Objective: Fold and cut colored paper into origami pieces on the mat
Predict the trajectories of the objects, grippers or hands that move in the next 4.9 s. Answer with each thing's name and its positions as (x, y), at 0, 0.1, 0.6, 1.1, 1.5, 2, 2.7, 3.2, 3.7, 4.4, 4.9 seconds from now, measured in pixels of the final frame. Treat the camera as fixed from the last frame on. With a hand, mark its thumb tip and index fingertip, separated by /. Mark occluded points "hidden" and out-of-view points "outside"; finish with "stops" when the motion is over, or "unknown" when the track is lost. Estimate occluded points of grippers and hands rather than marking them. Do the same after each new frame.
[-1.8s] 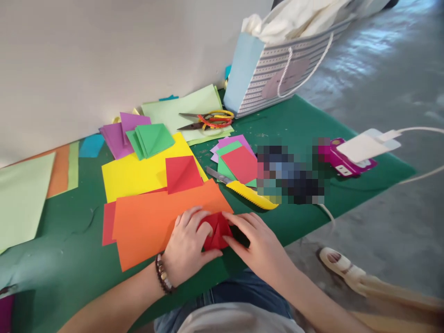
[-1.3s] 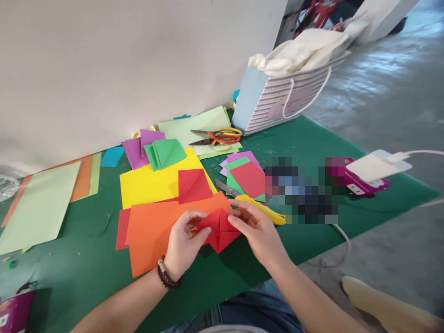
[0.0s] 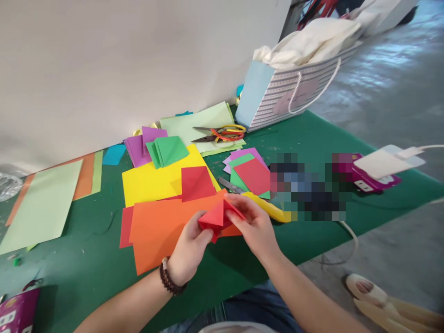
red origami paper: (219, 218) (219, 215) (218, 212) (220, 212) (218, 217) (220, 224) (214, 223) (219, 227) (225, 228) (226, 234) (223, 231)
left hand: (217, 229)/(216, 218) (215, 226)/(215, 213) (210, 218)/(210, 207) (210, 211)/(215, 210) (215, 215)/(220, 215) (218, 226)/(221, 208) (214, 227)/(213, 203) (210, 219)/(217, 210) (232, 244)/(221, 203) (218, 230)/(224, 226) (218, 229)/(217, 225)
right hand: (227, 211)/(225, 199) (225, 212)/(225, 199) (230, 205)/(229, 198) (231, 211)/(226, 203) (234, 218)/(220, 206) (243, 226)/(219, 222) (234, 229)/(213, 217) (237, 227)/(227, 221) (237, 223)/(230, 218) (226, 225)/(227, 224) (220, 215)/(217, 216)

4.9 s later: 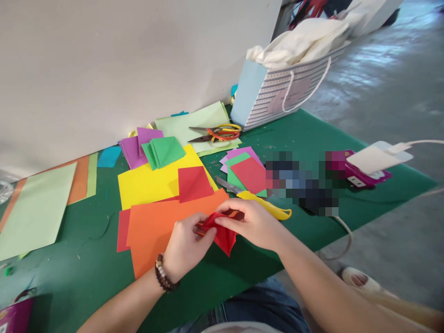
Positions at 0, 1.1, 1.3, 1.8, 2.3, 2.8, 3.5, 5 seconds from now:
red origami paper: (222, 232) (212, 223) (212, 223) (215, 223) (215, 221) (214, 228) (220, 228) (222, 205)
left hand: (216, 230)/(216, 226) (201, 222)/(210, 216) (203, 224)/(209, 216) (205, 224)/(211, 217) (207, 213)/(212, 222) (203, 213)/(215, 223) (212, 226)/(219, 222) (216, 225)/(197, 191)
right hand: (218, 216)/(215, 217) (217, 222)/(212, 220) (217, 222)/(211, 220) (210, 221)/(215, 218) (217, 210)/(221, 212) (224, 221)/(217, 224) (222, 220)/(223, 226) (233, 209)/(233, 179)

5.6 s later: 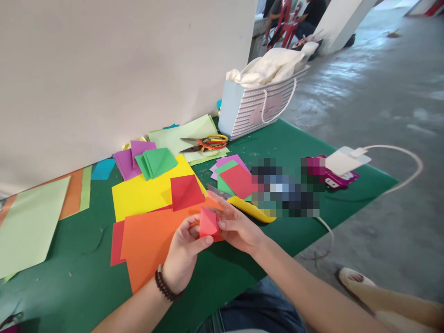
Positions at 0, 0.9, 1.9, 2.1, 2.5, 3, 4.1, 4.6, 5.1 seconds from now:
red origami paper: (210, 223) (208, 228) (207, 225) (219, 208) (194, 224) (196, 229) (215, 214) (213, 212) (214, 207)
left hand: (213, 237)/(206, 219) (208, 232)/(210, 236) (212, 233)/(204, 219) (199, 228)/(193, 224) (196, 222)/(197, 213) (195, 225)/(193, 218) (209, 254)/(209, 238) (211, 251)/(220, 236) (218, 249)/(222, 231)
right hand: (217, 225)/(210, 193) (216, 230)/(204, 209) (211, 230)/(205, 208) (218, 220)/(221, 207) (208, 247)/(203, 229) (203, 236)/(198, 222) (222, 210)/(223, 209) (220, 210)/(220, 201) (222, 209)/(219, 201)

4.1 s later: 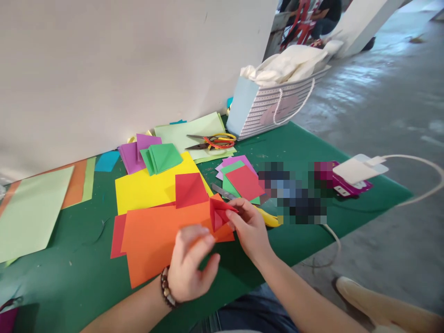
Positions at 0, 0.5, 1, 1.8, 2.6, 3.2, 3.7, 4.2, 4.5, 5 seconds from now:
red origami paper: (220, 214) (218, 211) (220, 206) (217, 209) (216, 220) (215, 228) (215, 222) (215, 224) (216, 225) (213, 223)
left hand: (212, 253)/(215, 237) (214, 251)/(225, 237) (221, 249)/(226, 231) (221, 250)/(219, 251) (211, 242)/(207, 217) (218, 243)/(201, 214) (218, 244)/(204, 216) (219, 243)/(214, 222) (214, 239)/(206, 214) (210, 237)/(202, 214)
right hand: (227, 210)/(228, 209) (226, 210)/(226, 200) (228, 209)/(225, 201) (226, 212)/(222, 204) (223, 216)/(219, 209) (222, 221)/(215, 215) (222, 216)/(216, 210) (222, 217)/(216, 211) (221, 218)/(214, 212) (212, 223)/(210, 209)

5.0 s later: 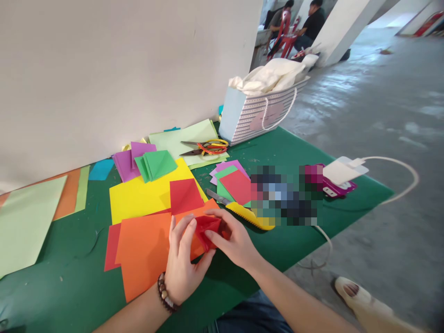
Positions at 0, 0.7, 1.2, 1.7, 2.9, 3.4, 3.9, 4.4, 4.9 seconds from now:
red origami paper: (207, 229) (203, 243) (204, 242) (204, 243) (208, 259) (207, 254) (203, 248) (205, 243) (205, 241)
left hand: (206, 244)/(196, 221) (198, 240)/(200, 227) (197, 234)/(201, 237) (199, 235)/(202, 239) (197, 244)/(194, 259) (196, 242)/(194, 258) (195, 240)/(196, 252) stops
right hand: (207, 230)/(205, 215) (208, 239)/(204, 229) (208, 232)/(209, 235) (209, 234)/(212, 239) (208, 248)/(208, 254) (206, 243)/(202, 245) (205, 240)/(202, 240) (209, 238)/(206, 239) (214, 237)/(208, 237)

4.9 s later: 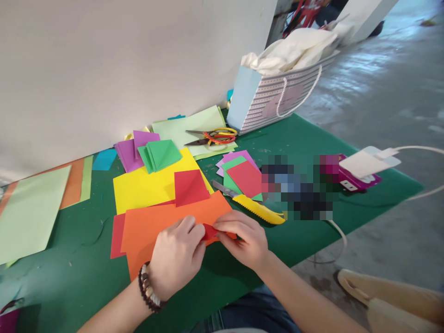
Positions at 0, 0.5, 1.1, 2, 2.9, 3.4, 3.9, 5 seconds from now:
red origami paper: (210, 234) (210, 231) (215, 229) (223, 208) (219, 211) (218, 210) (204, 226) (210, 234)
left hand: (199, 234)/(198, 245) (197, 233)/(199, 249) (206, 234)/(201, 234) (227, 256)/(223, 241) (222, 248)/(225, 232) (223, 250)/(227, 233) (206, 223)/(205, 216) (208, 233)/(209, 223)
right hand: (219, 230)/(214, 230) (221, 228)/(219, 235) (224, 225)/(229, 230) (225, 207)/(228, 197) (223, 210)/(222, 199) (222, 212)/(221, 199) (210, 226)/(206, 213) (222, 217)/(208, 220)

